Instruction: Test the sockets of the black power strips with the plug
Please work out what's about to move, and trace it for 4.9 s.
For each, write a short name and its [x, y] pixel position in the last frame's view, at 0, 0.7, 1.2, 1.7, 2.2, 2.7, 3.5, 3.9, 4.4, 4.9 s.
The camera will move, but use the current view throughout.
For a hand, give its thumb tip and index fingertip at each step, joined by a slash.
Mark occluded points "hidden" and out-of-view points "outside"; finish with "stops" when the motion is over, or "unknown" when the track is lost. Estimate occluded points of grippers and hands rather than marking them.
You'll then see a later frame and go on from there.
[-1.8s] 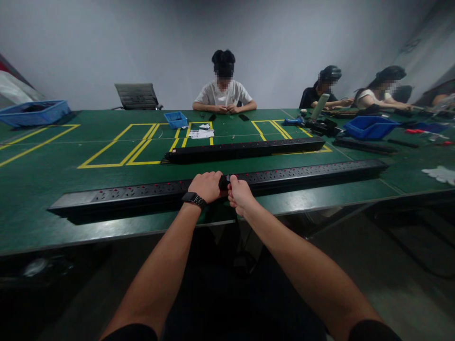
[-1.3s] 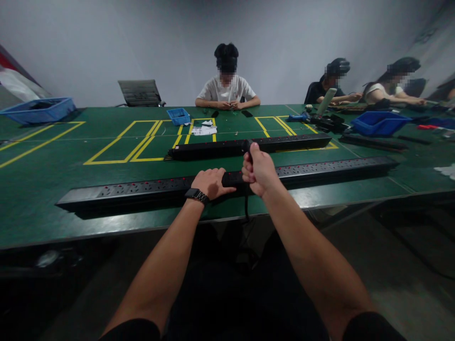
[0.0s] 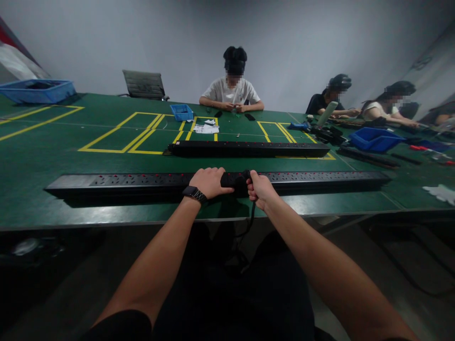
black plug with cord: [247, 176] [241, 180] [240, 182] [240, 183] [263, 165] [255, 178] [252, 181] [253, 181] [253, 181] [269, 176]
right hand: [251, 170]/[249, 180] [248, 172]/[244, 182] [248, 172]/[244, 183] [247, 174]/[243, 185] [270, 158]/[266, 171] [262, 171]/[258, 182] [259, 172]/[256, 183] [259, 172]/[256, 183] [259, 170]/[256, 182] [275, 169]/[273, 181]

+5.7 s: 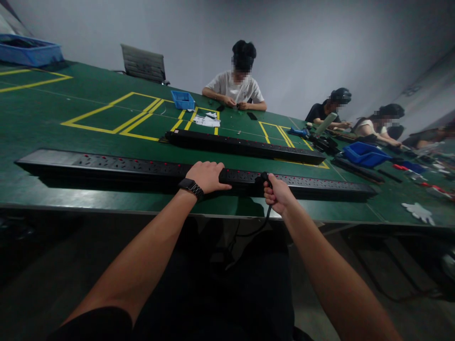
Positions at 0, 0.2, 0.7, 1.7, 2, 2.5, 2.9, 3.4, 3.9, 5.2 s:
long black power strip: [215, 177] [215, 177] [214, 177] [215, 177] [215, 177] [214, 177] [215, 177] [214, 177] [215, 177] [184, 175]
black plug with cord: [264, 178] [263, 178] [262, 179] [270, 172] [293, 166] [273, 181] [273, 180] [272, 181] [306, 158] [256, 178]
left hand: [234, 185]/[223, 171] [233, 186]/[223, 171] [233, 185]/[222, 170] [234, 186]/[223, 171] [234, 186]/[223, 171] [234, 186]/[223, 171] [233, 186]/[223, 171] [233, 186]/[223, 171] [234, 186]/[223, 171] [199, 183]/[193, 166]
right hand: [271, 173]/[268, 182] [270, 173]/[267, 183] [270, 173]/[266, 183] [276, 167]/[274, 176] [298, 163]/[292, 175] [280, 174]/[278, 183] [280, 175]/[277, 185] [280, 175]/[277, 185] [314, 155]/[304, 167] [263, 172]/[259, 182]

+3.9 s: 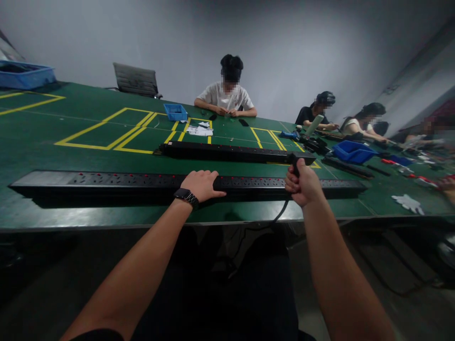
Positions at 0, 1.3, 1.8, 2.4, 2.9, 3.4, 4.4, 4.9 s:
long black power strip: [209, 185] [179, 185] [176, 183] [184, 184] stops
black plug with cord: [293, 161] [249, 183] [228, 182] [225, 181] [225, 182] [251, 174] [239, 183] [241, 182]
left hand: [228, 192]/[217, 178] [194, 192]/[187, 176] [189, 190]/[185, 173] [226, 189]/[220, 176] stops
right hand: [300, 158]/[292, 169] [255, 177]/[252, 186] [234, 174]/[230, 185] [234, 173]/[231, 185] [234, 174]/[230, 186] [254, 170]/[249, 184] [247, 174]/[243, 187] [249, 175]/[243, 188]

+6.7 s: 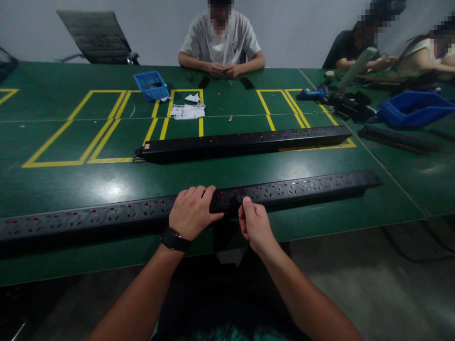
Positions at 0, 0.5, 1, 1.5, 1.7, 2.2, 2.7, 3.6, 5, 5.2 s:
long black power strip: [158, 211] [156, 211] [156, 210] [156, 211] [156, 211] [155, 211] [156, 210] [156, 210] [154, 211] [136, 213]
black plug with cord: [237, 202] [280, 203] [256, 195] [252, 198] [253, 199] [253, 199] [257, 196] [267, 195] [285, 189] [279, 194]
left hand: [222, 210]/[215, 191] [225, 209]/[215, 191] [225, 209]/[215, 191] [225, 210]/[215, 191] [225, 210]/[215, 190] [226, 210]/[215, 191] [225, 210]/[215, 191] [226, 209]/[216, 190] [222, 210]/[214, 191] [197, 212]/[191, 193]
right hand: [246, 196]/[239, 215] [283, 204]/[271, 219] [262, 193]/[256, 213] [260, 194]/[253, 212] [260, 196]/[253, 213] [259, 198]/[253, 215] [264, 192]/[256, 212] [275, 191]/[269, 208] [292, 188]/[283, 208] [286, 192]/[278, 212]

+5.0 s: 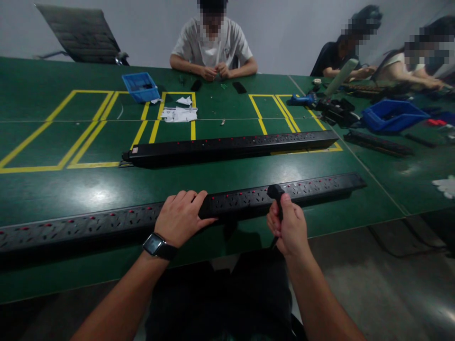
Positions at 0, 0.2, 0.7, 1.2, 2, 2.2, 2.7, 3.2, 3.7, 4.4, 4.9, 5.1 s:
long black power strip: [141, 219] [120, 222] [94, 226] [95, 225] [100, 222] stops
black plug with cord: [276, 193] [271, 198] [224, 205] [220, 202] [221, 201] [221, 202] [220, 203] [225, 208] [237, 203] [238, 200] [235, 201] [234, 202]
left hand: [214, 216]/[206, 196] [188, 218]/[182, 198] [194, 217]/[192, 193] [214, 206]/[216, 193] [213, 205]/[215, 193] [214, 206]/[215, 193] [212, 207]/[216, 192] [217, 209]/[217, 193] [219, 211]/[216, 194] stops
right hand: [282, 192]/[274, 212] [277, 196]/[270, 216] [232, 198]/[225, 219] [228, 198]/[220, 218] [228, 200]/[221, 221] [227, 200]/[222, 220] [227, 201]/[223, 220] [226, 216]/[225, 236] [244, 199]/[239, 218] [245, 195]/[240, 214] [242, 197]/[238, 216] [241, 198]/[237, 218]

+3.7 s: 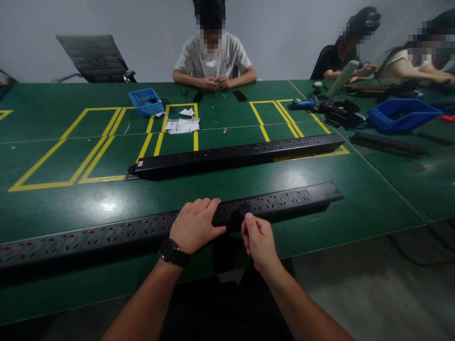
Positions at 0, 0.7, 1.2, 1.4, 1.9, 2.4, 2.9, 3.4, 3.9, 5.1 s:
long black power strip: [105, 238] [106, 237] [107, 238] [106, 238] [105, 238] [105, 238] [105, 239] [73, 249] [68, 249] [69, 248]
black plug with cord: [240, 215] [242, 212] [239, 213] [238, 214] [239, 215] [241, 213] [264, 209] [235, 222] [233, 219] [224, 222]
left hand: [223, 223]/[220, 205] [224, 222]/[220, 205] [225, 223]/[220, 205] [224, 223]/[220, 205] [224, 223]/[220, 205] [223, 224]/[220, 205] [229, 223]/[221, 204] [202, 231]/[199, 209] [199, 233]/[194, 211] [199, 231]/[194, 211]
right hand: [248, 211]/[243, 231] [249, 207]/[244, 227] [246, 209]/[242, 229] [244, 210]/[241, 231] [245, 211]/[242, 231] [246, 217]/[243, 236] [271, 211]/[265, 230] [244, 217]/[239, 239] [238, 214]/[232, 236] [231, 217]/[228, 239]

